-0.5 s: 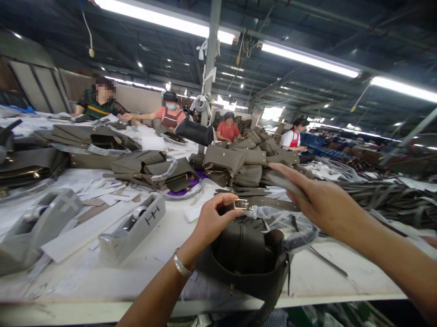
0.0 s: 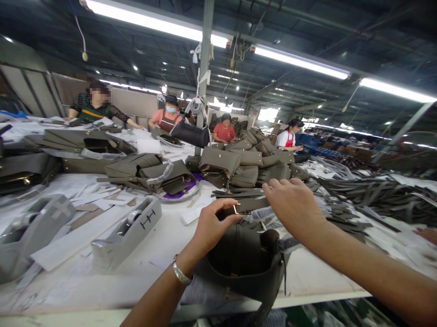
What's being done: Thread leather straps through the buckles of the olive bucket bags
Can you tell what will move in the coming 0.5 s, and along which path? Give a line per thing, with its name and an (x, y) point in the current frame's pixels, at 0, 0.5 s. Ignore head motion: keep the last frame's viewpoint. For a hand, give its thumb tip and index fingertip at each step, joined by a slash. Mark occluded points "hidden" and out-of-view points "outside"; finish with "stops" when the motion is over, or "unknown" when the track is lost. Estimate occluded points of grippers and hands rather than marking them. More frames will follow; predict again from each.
olive leather strap with plastic sleeve: (263, 207) (244, 211)
right hand: (274, 194)/(269, 194) (253, 219)/(230, 198)

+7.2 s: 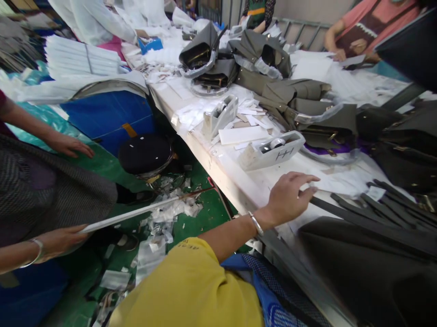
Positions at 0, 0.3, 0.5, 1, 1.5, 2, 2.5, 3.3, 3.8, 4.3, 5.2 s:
olive bucket bag: (369, 272) outside outside hidden hidden hidden hidden hidden outside outside outside
left hand: (323, 190)/(327, 182) outside outside unknown

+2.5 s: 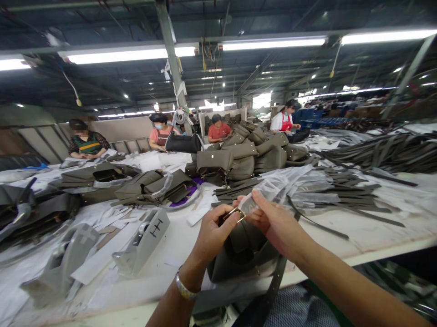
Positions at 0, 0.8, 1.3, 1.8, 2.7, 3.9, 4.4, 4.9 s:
olive bucket bag: (244, 250) (246, 246) (242, 240) (244, 253) (234, 239) hidden hidden (241, 239)
olive leather strap with plastic sleeve: (270, 186) (263, 192) (255, 183) (243, 174) (233, 179) hidden hidden (227, 181)
left hand: (238, 213)/(238, 222) (230, 211)/(233, 209) (215, 221)/(218, 212) (224, 238)/(223, 231) (257, 230)/(250, 232) unknown
right hand: (254, 189)/(239, 198) (221, 235)/(214, 231) (225, 226)/(220, 225) (251, 241)/(247, 243) (258, 256)/(259, 255) unknown

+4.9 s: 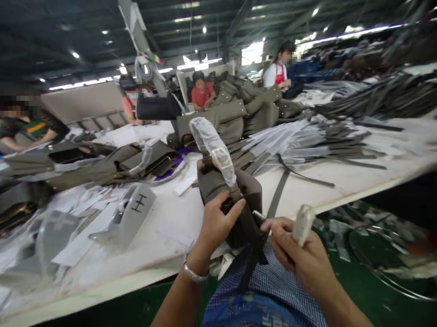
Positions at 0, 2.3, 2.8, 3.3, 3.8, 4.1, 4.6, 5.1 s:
olive bucket bag: (232, 202) hidden (83, 145) stops
olive bucket bag: (195, 127) (195, 127) (203, 124) (206, 123) (233, 189) (230, 193) (233, 197) (239, 206)
T-handled metal punch tool: (299, 225) hidden hidden (250, 202) hidden hidden hidden hidden

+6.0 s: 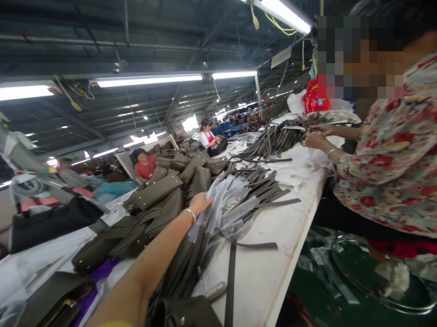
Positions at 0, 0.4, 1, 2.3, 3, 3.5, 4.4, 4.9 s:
olive leather strap with plastic sleeve: (217, 184) (200, 183) (159, 305) (179, 319) outside outside outside outside
left hand: (213, 196)/(211, 196) (191, 186)/(188, 196) unknown
right hand: outside (248, 267)/(234, 260) (219, 274)/(230, 244) (283, 320)/(280, 286) (274, 319)/(265, 297) outside/(245, 322) (284, 319)/(268, 307) (275, 314)/(263, 305)

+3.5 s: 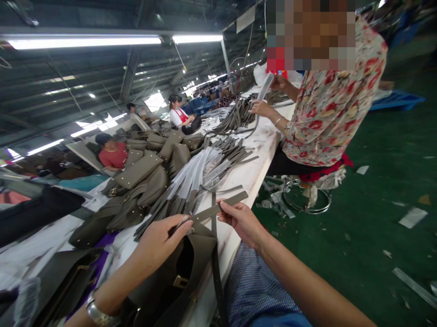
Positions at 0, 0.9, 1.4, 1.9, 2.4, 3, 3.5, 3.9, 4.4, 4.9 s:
olive bucket bag: (174, 277) (174, 277) (174, 277) (174, 277) (167, 283) (161, 288) (160, 295) (160, 295) (162, 291) (162, 291)
olive leather strap with plastic sleeve: (184, 223) (190, 216) (177, 223) (144, 247) (144, 255) (141, 257) (152, 250) (155, 248) (161, 250) (158, 252)
left hand: (190, 224)/(192, 222) (189, 226)/(200, 216) (183, 223)/(189, 219) (158, 237)/(158, 253) (161, 244)/(156, 266) (166, 236)/(150, 257) (174, 237)/(157, 255) (175, 240)/(167, 254) (179, 238)/(170, 253) (174, 242)/(165, 260)
right hand: (222, 203)/(218, 206) (236, 197)/(230, 199) (232, 196)/(227, 198) (174, 224)/(169, 215) (179, 240)/(166, 232) (178, 242)/(178, 233) (179, 244)/(177, 233) stops

